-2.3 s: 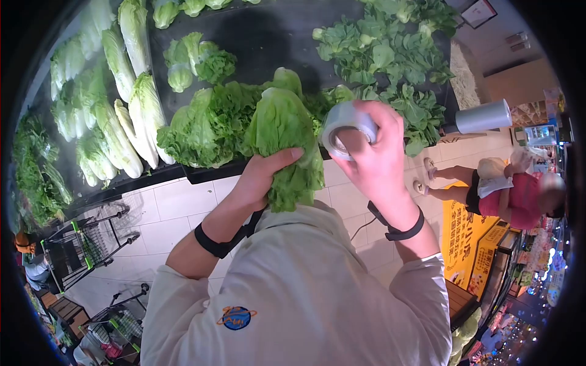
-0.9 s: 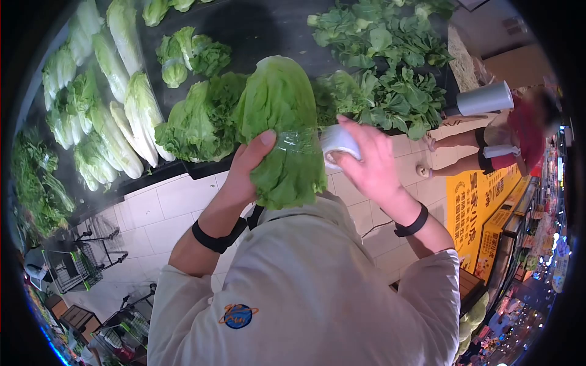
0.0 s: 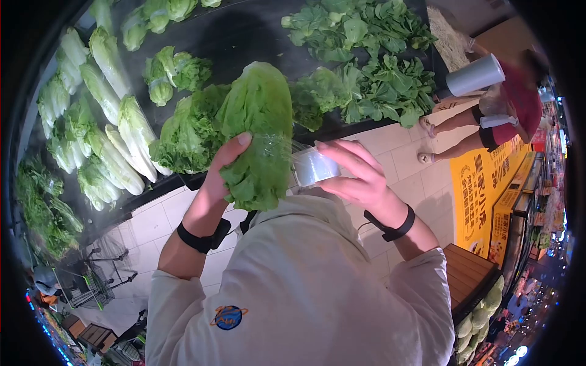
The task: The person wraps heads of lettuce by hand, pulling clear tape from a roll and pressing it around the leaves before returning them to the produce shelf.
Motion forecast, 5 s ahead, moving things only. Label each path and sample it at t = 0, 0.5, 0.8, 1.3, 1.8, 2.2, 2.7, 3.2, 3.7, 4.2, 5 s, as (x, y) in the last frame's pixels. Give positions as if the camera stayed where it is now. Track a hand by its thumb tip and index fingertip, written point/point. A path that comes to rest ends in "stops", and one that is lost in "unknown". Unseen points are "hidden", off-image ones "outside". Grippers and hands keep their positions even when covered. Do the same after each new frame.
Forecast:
green lettuce head: (258, 135) (270, 132) (269, 131) (293, 140) (293, 131) (328, 170) (334, 159) (323, 167) (290, 120) (316, 160) (263, 134)
roll of clear tape: (315, 167) (325, 163) (316, 175) (314, 178) (307, 189) (325, 143) (350, 76) (352, 75) (379, 164) (371, 166) (356, 169)
left hand: (245, 133)/(272, 123) (260, 133)/(282, 126) (259, 130)/(280, 122) (282, 148)/(297, 127) (286, 129)/(297, 123) (320, 178)/(326, 150) (332, 170)/(336, 147) (322, 177)/(327, 161) (291, 117)/(295, 123) (306, 164)/(315, 138) (256, 134)/(264, 138)
right hand: (326, 187)/(329, 178) (325, 176)/(321, 137) (318, 180)/(304, 148) (315, 189)/(303, 174) (318, 193)/(313, 195) (323, 138)/(311, 141) (353, 83)/(339, 77) (358, 74)/(347, 77) (379, 163)/(371, 165) (327, 172)/(328, 163) (368, 167)/(358, 162)

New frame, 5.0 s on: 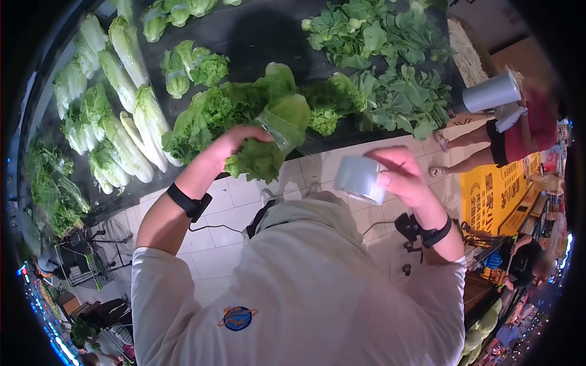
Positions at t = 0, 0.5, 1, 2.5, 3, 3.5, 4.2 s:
green lettuce head: (274, 135) (309, 170) (281, 158) (277, 131) (305, 182) (300, 171) (290, 143)
roll of clear tape: (360, 179) (312, 122) (321, 167) (330, 158) (303, 132) (314, 120) (319, 168)
left hand: (267, 135)/(274, 140) (291, 170)/(313, 151) (282, 153)/(287, 156) (258, 134)/(281, 137) (290, 206)/(315, 178) (295, 191)/(288, 141) (277, 159)/(295, 148)
right hand: (372, 178)/(363, 173) (321, 159)/(309, 130) (335, 173)/(332, 166) (319, 170)/(333, 161) (315, 156)/(309, 136) (322, 105)/(308, 109) (313, 177)/(325, 171)

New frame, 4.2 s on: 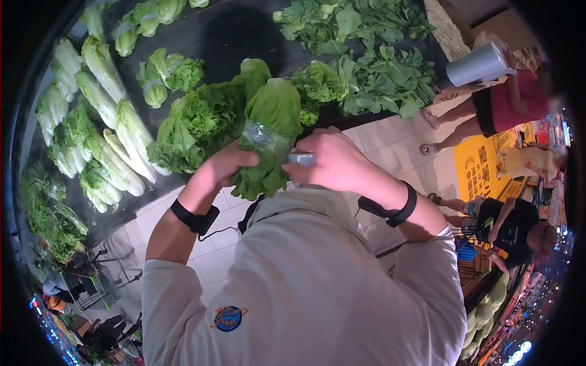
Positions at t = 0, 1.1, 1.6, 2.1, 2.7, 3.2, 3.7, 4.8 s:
green lettuce head: (268, 137) (268, 158) (266, 158) (216, 108) (223, 164) (205, 130) (207, 56) (199, 56)
roll of clear tape: (300, 159) (304, 159) hidden hidden (276, 173) (235, 164) (218, 75) (227, 68)
taped green lettuce head: (184, 73) (184, 73) (184, 73) (184, 73) (184, 73) (184, 73) (184, 73) (190, 39)
left hand: (257, 156)/(276, 142) (247, 179)/(274, 158) (254, 191)/(280, 158) (199, 168)/(197, 113) (187, 196)/(196, 145) (168, 115)/(187, 104) (197, 44)/(210, 37) (175, 51)/(183, 33)
right hand: (296, 170)/(307, 162) (300, 174)/(296, 155) (290, 167)/(281, 154) (300, 176)/(302, 165) (252, 142)/(252, 156) (216, 138)/(215, 146) (214, 56)/(210, 65) (221, 54)/(215, 61)

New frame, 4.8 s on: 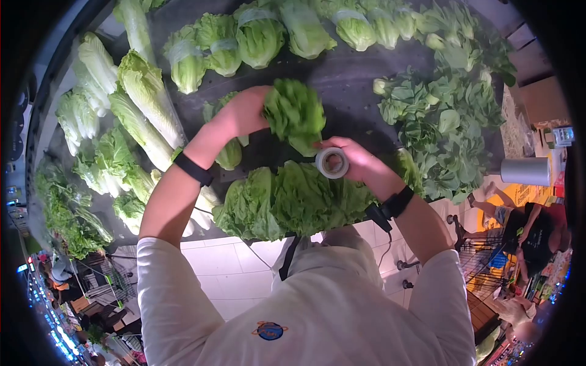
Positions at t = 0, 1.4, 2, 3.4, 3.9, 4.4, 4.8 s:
roll of clear tape: (332, 163) (306, 167) (347, 272) (458, 273) (410, 270) hidden hidden
loose-leaf green lettuce head: hidden hidden hidden (432, 193) (381, 297) (356, 264) (378, 259)
taped green lettuce head: (291, 108) (256, 122) stops
left hand: (269, 118)/(282, 96) (240, 146)/(241, 125) (270, 240)/(278, 223) (432, 218)/(420, 198) (372, 330)/(397, 282) (349, 301)/(357, 270) (373, 297)/(378, 277)
right hand: (327, 140)/(318, 147) (297, 147)/(294, 153) (359, 254)/(344, 247) (463, 272)/(464, 263) (412, 276)/(419, 260) (380, 255)/(379, 249) (388, 250)/(385, 242)

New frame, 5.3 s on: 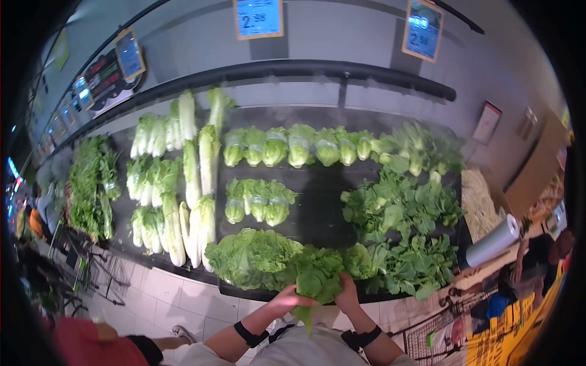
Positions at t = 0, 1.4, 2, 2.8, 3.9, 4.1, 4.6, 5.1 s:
roll of clear tape: hidden hidden (325, 292) (346, 285) (333, 274) (329, 282) (332, 271) (334, 259)
loose-leaf green lettuce head: (318, 277) (306, 279) (297, 274) (303, 275) (297, 276) (296, 272) (305, 271) (306, 271)
left hand: (314, 304)/(319, 291) (306, 295)/(312, 284) (279, 265)/(306, 268) (288, 273)/(308, 274) (282, 269)/(306, 272) (282, 265)/(307, 270) (296, 279)/(314, 275) (305, 282)/(313, 279)
right hand: (329, 286)/(334, 273) (326, 279)/(322, 268) (332, 276)/(318, 280) (338, 270)/(335, 273) (318, 285)/(326, 272) (317, 291)/(320, 280) (326, 271)/(328, 269) (321, 255)/(328, 246)

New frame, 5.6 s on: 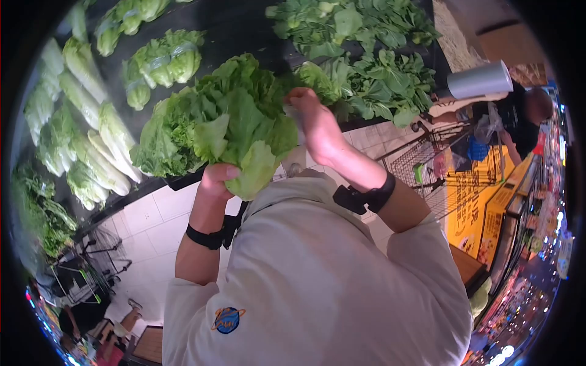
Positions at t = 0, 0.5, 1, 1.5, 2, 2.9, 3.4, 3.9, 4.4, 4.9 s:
roll of clear tape: (293, 117) (289, 145) (286, 149) (284, 149) (275, 126) (299, 125) (272, 129) (274, 120) (302, 127) hidden
loose-leaf green lettuce head: (247, 133) (254, 132) (253, 131) (253, 129) (239, 125) (243, 112) (245, 112) (242, 112) (244, 110) (297, 133)
left hand: (231, 170)/(258, 132) (242, 156)/(260, 135) (248, 154)/(260, 135) (250, 155)/(260, 133) (232, 137)/(251, 125) (249, 121)/(260, 114) (265, 145)/(256, 119) (246, 128)/(252, 117) (238, 126)/(244, 115) (279, 161)/(280, 130)
right hand: (297, 99)/(286, 98) (287, 115)/(285, 115) (290, 119)/(287, 117) (290, 116)/(289, 112) (295, 109)/(296, 104) (301, 129)/(304, 114) (258, 138)/(278, 126) (259, 129)/(284, 119) (296, 148)/(309, 126) (307, 117)/(291, 106)

